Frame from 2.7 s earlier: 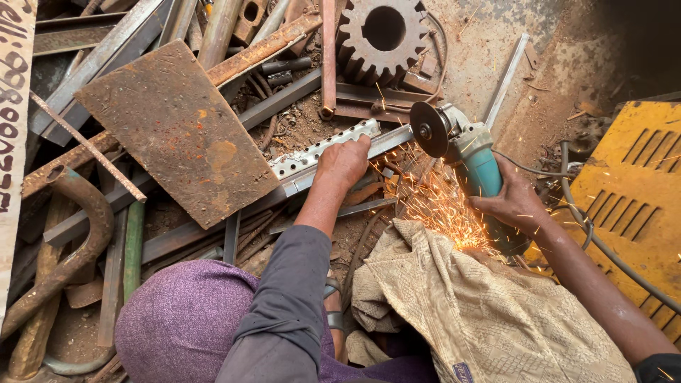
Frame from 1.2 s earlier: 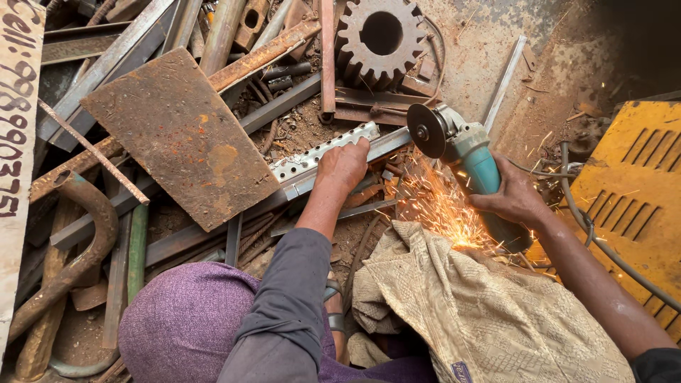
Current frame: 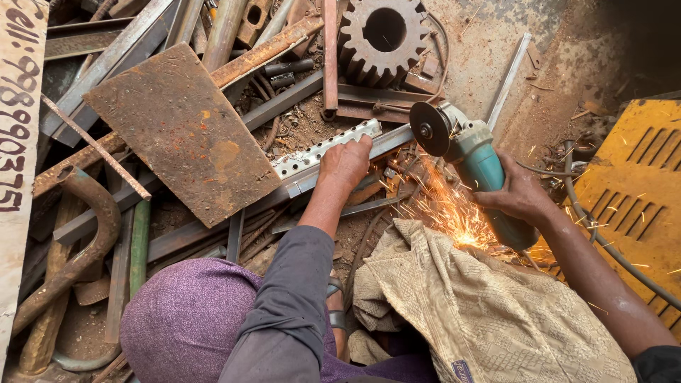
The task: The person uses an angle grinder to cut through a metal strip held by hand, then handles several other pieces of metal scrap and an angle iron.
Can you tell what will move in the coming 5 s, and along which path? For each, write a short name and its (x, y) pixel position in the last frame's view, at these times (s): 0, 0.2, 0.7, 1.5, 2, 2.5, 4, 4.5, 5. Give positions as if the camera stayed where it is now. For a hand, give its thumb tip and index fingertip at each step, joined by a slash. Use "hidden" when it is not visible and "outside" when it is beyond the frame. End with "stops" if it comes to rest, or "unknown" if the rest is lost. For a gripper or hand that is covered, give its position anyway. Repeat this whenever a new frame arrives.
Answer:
teal angle grinder: (480, 169) (479, 167) (481, 167) (477, 165) (473, 160) (475, 162) (502, 182) (510, 185) (516, 183)
short grey metal strip: (351, 160) (351, 160) (351, 160) (350, 161) (350, 161) (350, 161) (340, 132) (356, 110) (387, 87)
left hand: (353, 155)/(361, 147) (354, 152)/(363, 144) (355, 153)/(362, 147) (354, 154)/(361, 147) (354, 154)/(360, 148) (354, 153)/(361, 147) (348, 126)/(343, 136) (359, 124)/(364, 123) (393, 109)/(394, 107)
right hand: (476, 202)/(496, 150) (475, 203)/(495, 148) (477, 201)/(495, 147) (474, 199)/(493, 142) (471, 194)/(494, 139) (472, 198)/(493, 140) (498, 218)/(513, 156) (503, 219)/(521, 160) (511, 217)/(529, 164)

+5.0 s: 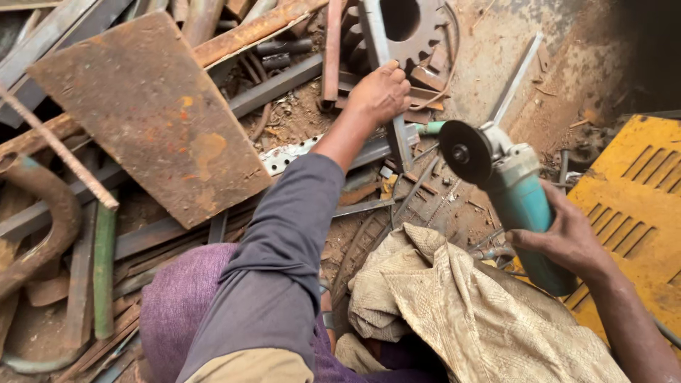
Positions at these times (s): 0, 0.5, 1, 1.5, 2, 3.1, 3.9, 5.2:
teal angle grinder: (517, 202) (511, 202) (507, 200) (510, 201) (508, 196) (506, 191) stops
left hand: (391, 105)/(392, 102) (393, 94)/(397, 91) (395, 93)/(402, 91) (395, 91)/(403, 91) (397, 94)/(404, 95) (397, 94)/(403, 100) (411, 98)/(405, 103) (408, 101)/(405, 107)
right hand: (511, 239)/(531, 181) (503, 236)/(524, 180) (503, 232)/(518, 174) (507, 234)/(522, 176) (506, 229)/(520, 169) (501, 226)/(519, 167) stops

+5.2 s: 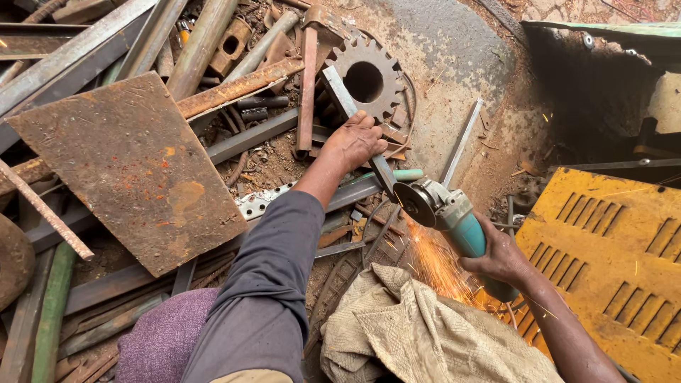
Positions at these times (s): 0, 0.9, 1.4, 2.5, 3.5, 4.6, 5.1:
teal angle grinder: (462, 232) (462, 235) (463, 236) (462, 228) (461, 237) (483, 242) (464, 249)
short grey metal strip: (362, 133) (362, 132) (361, 133) (366, 136) (363, 136) (336, 129) (320, 150)
left hand: (373, 149)/(371, 154) (374, 148)/(370, 154) (371, 148)/(370, 153) (372, 145)/(374, 149) (372, 150)/(372, 155) (355, 132)/(339, 128) (332, 137)/(318, 147)
right hand: (461, 264)/(474, 211) (461, 267)/(473, 216) (465, 267)/(473, 215) (464, 262)/(469, 206) (465, 271)/(470, 215) (476, 270)/(495, 219) (461, 284)/(475, 228)

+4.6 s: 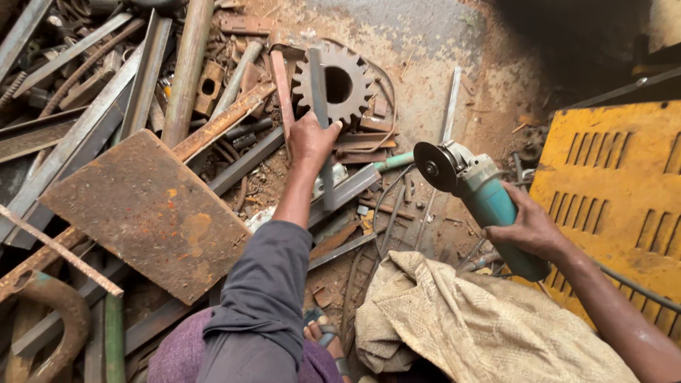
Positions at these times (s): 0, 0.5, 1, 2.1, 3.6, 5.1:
teal angle grinder: (487, 203) (469, 215) (458, 216) stops
short grey metal strip: (321, 130) (315, 152) stops
left hand: (339, 128)/(324, 128) (322, 137)/(312, 150) stops
right hand: (485, 233)/(495, 178) (473, 248)/(476, 191) (461, 249)/(461, 195) stops

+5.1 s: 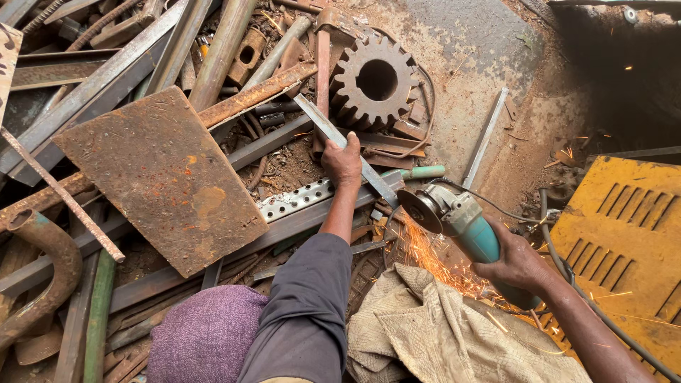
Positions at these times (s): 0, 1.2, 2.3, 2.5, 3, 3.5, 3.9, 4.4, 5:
teal angle grinder: (473, 236) (472, 232) (471, 232) (471, 232) (470, 234) (469, 233) (504, 228) (525, 220) (545, 228)
short grey metal strip: (346, 150) (346, 150) (346, 150) (345, 151) (345, 149) (344, 148) (342, 148) (354, 167) (493, 127)
left hand: (353, 133)/(345, 141) (352, 133)/(347, 142) (353, 133)/(345, 141) (353, 133)/(345, 142) (351, 132)/(345, 140) (351, 132)/(344, 140) (352, 129)/(342, 139) (361, 150)/(345, 145) (378, 193)/(377, 188)
right hand: (474, 270)/(484, 214) (472, 264)/(482, 210) (469, 265)/(484, 210) (470, 265)/(482, 208) (471, 266)/(482, 212) (469, 264)/(480, 211) (493, 260)/(517, 208) (509, 249)/(544, 207) (522, 261)/(554, 219)

